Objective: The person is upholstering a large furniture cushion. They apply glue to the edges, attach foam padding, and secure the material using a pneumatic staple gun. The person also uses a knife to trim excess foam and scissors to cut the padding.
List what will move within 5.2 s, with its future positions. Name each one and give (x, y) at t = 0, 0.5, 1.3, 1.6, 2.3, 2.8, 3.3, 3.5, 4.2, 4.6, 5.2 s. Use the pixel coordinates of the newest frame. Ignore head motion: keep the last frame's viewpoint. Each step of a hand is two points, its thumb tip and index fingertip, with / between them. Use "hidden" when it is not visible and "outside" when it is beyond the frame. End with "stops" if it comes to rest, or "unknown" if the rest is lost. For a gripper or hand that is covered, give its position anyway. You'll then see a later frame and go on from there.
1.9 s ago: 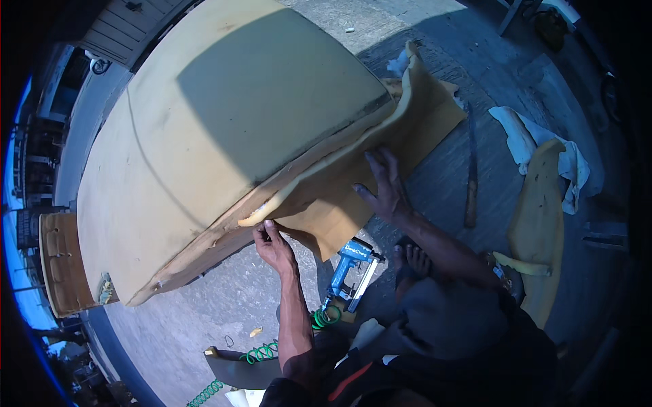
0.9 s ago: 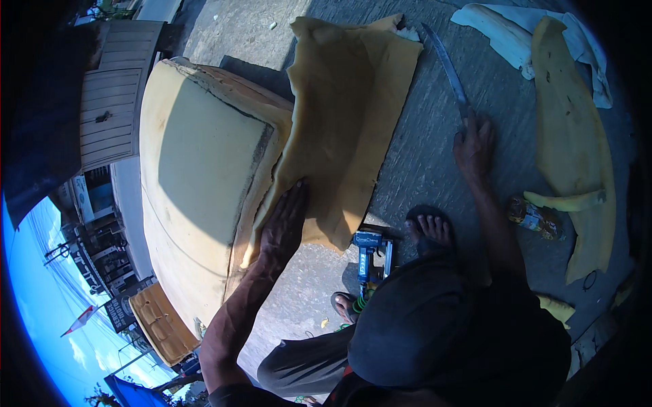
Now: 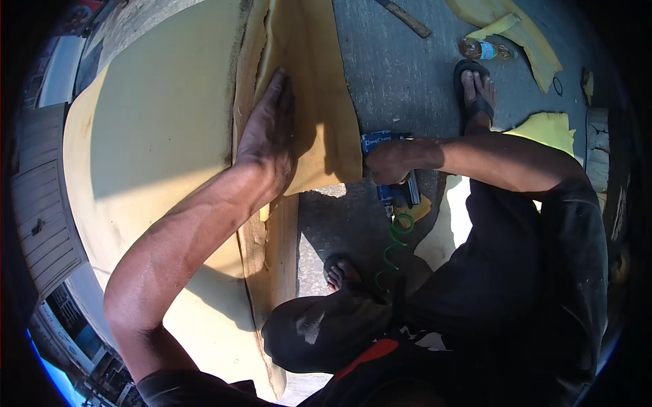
yellow foam padding sheet: (311, 102) (291, 108) (275, 90) (264, 95) (254, 89) (291, 93) (258, 73) (255, 71) (240, 83) (242, 87) (242, 101)
blue pneumatic staple gun: (389, 168) (389, 177) (306, 217) (298, 226) (342, 106) (338, 119) (327, 73) (328, 73) (317, 107) (309, 141) (309, 173)
left hand: (291, 143)/(299, 108) (273, 168)/(279, 127) (278, 200)/(288, 151) (275, 203)/(286, 151) outside (386, 29)/(369, 7) outside outside outside outside outside
right hand: (381, 178)/(391, 175) (375, 187)/(404, 168) (320, 235)/(311, 235) (317, 240)/(305, 239) (348, 122)/(345, 129) (343, 133)/(332, 125) (335, 84)/(320, 76) (334, 82)/(317, 74) (322, 122)/(308, 113) (312, 157)/(298, 150) (315, 193)/(303, 190)

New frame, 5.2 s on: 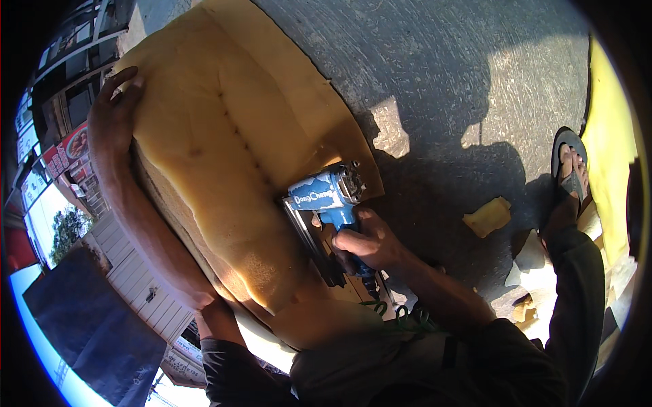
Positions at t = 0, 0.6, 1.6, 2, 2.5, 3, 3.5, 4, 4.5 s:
yellow foam padding sheet: (244, 153) (250, 158) (260, 124) (257, 112) (250, 175) (300, 115) (312, 129) (302, 123) (299, 113)
blue pneumatic staple gun: (328, 212) (345, 241) (482, 100) stops
long knife with wooden handle: outside outside outside outside outside (384, 113) (299, 130) (292, 147) (278, 131)
left hand: (142, 78)/(135, 71) (141, 76)/(135, 69) (148, 67)/(146, 64) (138, 63)/(139, 64) (414, 244)/(404, 208) (348, 192)/(348, 177) (337, 202)/(339, 184) (344, 214)/(344, 204) (361, 207)/(359, 196)
right hand: (336, 237)/(326, 235) (355, 268)/(345, 263) (469, 136)/(482, 90) outside outside (382, 20)/(336, 8) (251, 75)/(231, 96) (257, 84)/(239, 94) (251, 78)/(231, 90)

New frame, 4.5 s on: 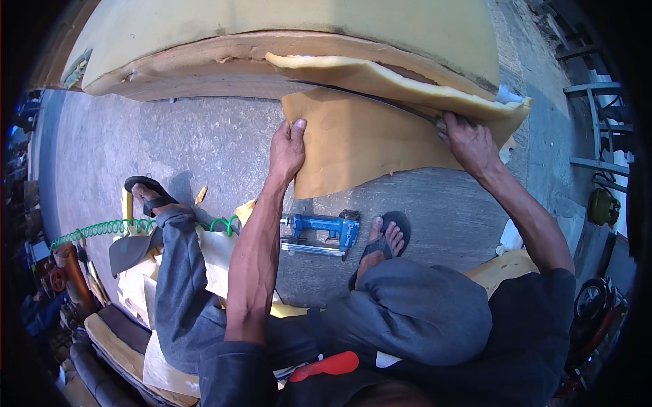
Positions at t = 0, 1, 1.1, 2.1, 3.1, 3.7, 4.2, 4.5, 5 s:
yellow foam padding sheet: (382, 122) (405, 120) (403, 120) (423, 117) (445, 125) (479, 132) (415, 98) (427, 94) (442, 98)
long knife with wooden handle: (382, 100) (464, 131) (462, 130) (461, 140) (518, 206) (507, 192) (518, 200) (491, 194) (494, 155)
left hand: (293, 124)/(298, 121) (291, 159)/(297, 157) (290, 161)/(297, 159) (401, 143)/(383, 118) (436, 108)/(446, 95) (470, 118)/(491, 104) (497, 82)/(491, 58) (515, 97)/(505, 84) (529, 117)/(525, 107)
right hand: (428, 129)/(435, 112) (502, 157)/(511, 152) (498, 154)/(507, 148) (500, 165)/(509, 160) (541, 79)/(520, 80) (497, 220)/(509, 209) (487, 229)/(497, 228) (483, 215)/(491, 214) (479, 156)/(482, 148)

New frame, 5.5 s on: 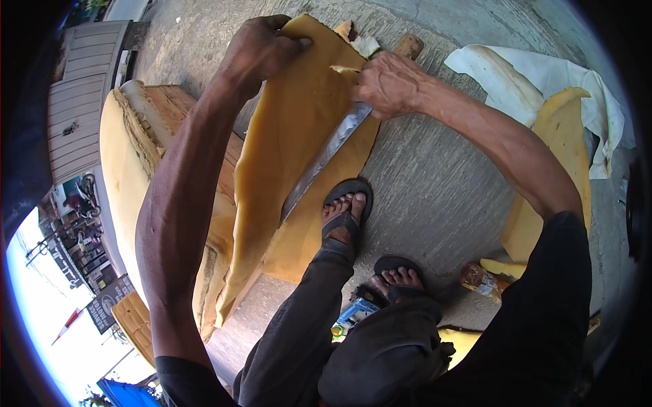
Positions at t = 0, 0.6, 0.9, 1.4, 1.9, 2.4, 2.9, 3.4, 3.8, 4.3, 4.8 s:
yellow foam padding sheet: (290, 148) (290, 152) (285, 158) (289, 157) (287, 151) (292, 139) (282, 138) (303, 160) (285, 167) (279, 164) (295, 175)
long knife with wooden handle: (336, 142) (382, 149) (380, 205) (371, 231) (339, 219) (329, 182) (345, 172) (398, 243) (356, 290) (314, 241) (327, 215)
left hand: (307, 41)/(300, 37) (282, 44)/(276, 40) (288, 43)/(280, 36) (292, 41)/(283, 35) (295, 41)/(285, 32) (298, 40)/(288, 31) (293, 40)/(284, 32) (282, 132)/(245, 115) (279, 152)/(262, 132) (270, 133)/(257, 118) (291, 100)/(280, 84)
right hand: (378, 99)/(369, 92) (424, 127)/(425, 116) (427, 210)/(433, 191) (409, 243)/(419, 231) (349, 236)/(367, 222) (341, 196)/(357, 185) (363, 196)/(381, 183) (451, 289)/(454, 267) (420, 306)/(419, 286) (380, 266)/(380, 247) (376, 239)/(378, 228)

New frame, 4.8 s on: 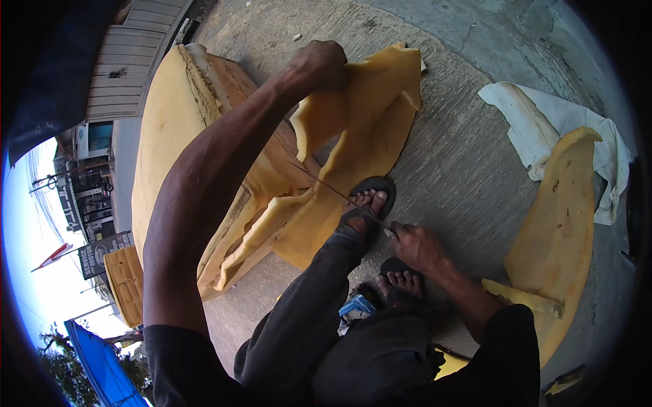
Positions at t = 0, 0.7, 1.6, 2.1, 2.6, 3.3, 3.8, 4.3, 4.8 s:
yellow foam padding sheet: (326, 168) (270, 232) stops
long knife with wooden handle: (351, 201) (508, 206) stops
plastic bottle of amber glue: (491, 303) (491, 303) hidden hidden hidden (485, 260) (292, 270) (280, 282) (277, 285)
small yellow foam scrap: hidden hidden (305, 331) (315, 319) (359, 286) (438, 231) stops
wide tan foam offcut: hidden (379, 140) (354, 189) (522, 138) stops
left hand: (348, 91)/(340, 77) (313, 196)/(312, 181) (247, 351)/(253, 349) (318, 316)/(312, 315) (335, 284)/(333, 268) (413, 261)/(415, 248) (274, 264)/(285, 251) (252, 282)/(260, 277) (250, 281)/(257, 280)
right hand: (390, 235)/(394, 227) (456, 298)/(464, 278) (429, 122)/(409, 117) (539, 218)/(539, 197) (357, 296)/(352, 249) (485, 293)/(496, 269) (362, 259)/(360, 231) (323, 303)/(328, 264) (319, 311)/(322, 273)

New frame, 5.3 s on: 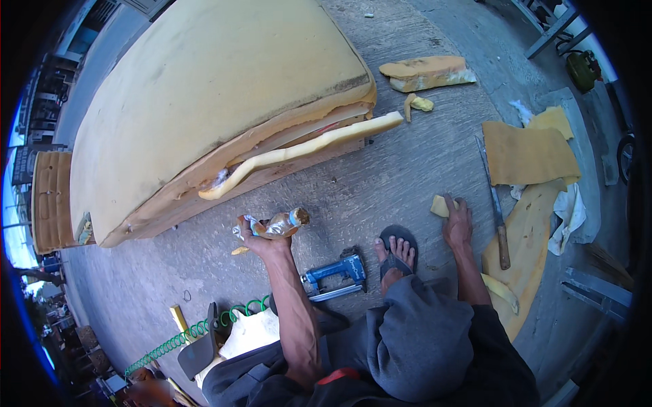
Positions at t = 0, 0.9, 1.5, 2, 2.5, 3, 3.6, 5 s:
yellow foam padding sheet: (301, 151) (301, 151) (301, 151) (301, 151) (301, 142) (308, 155) (310, 146) (319, 151)
plastic bottle of amber glue: (273, 226) (244, 224) (265, 201) (273, 212) stops
small yellow foam scrap: (441, 206) (316, 223) (429, 136) (234, 142) (177, 185) (178, 208) (179, 170) (448, 145)
left hand: (243, 218)/(249, 220) (207, 213)/(219, 215) (299, 194)/(275, 200) (257, 193)/(256, 194) (249, 171)/(231, 174) (266, 190)/(259, 195) (252, 191)/(246, 191) (271, 207)/(250, 218)
right hand: (440, 220)/(445, 191) (322, 214)/(317, 223) (442, 145)/(421, 132) (269, 133)/(263, 111) (190, 175)/(195, 153) (213, 197)/(187, 188) (208, 163)/(183, 144) (452, 162)/(450, 136)

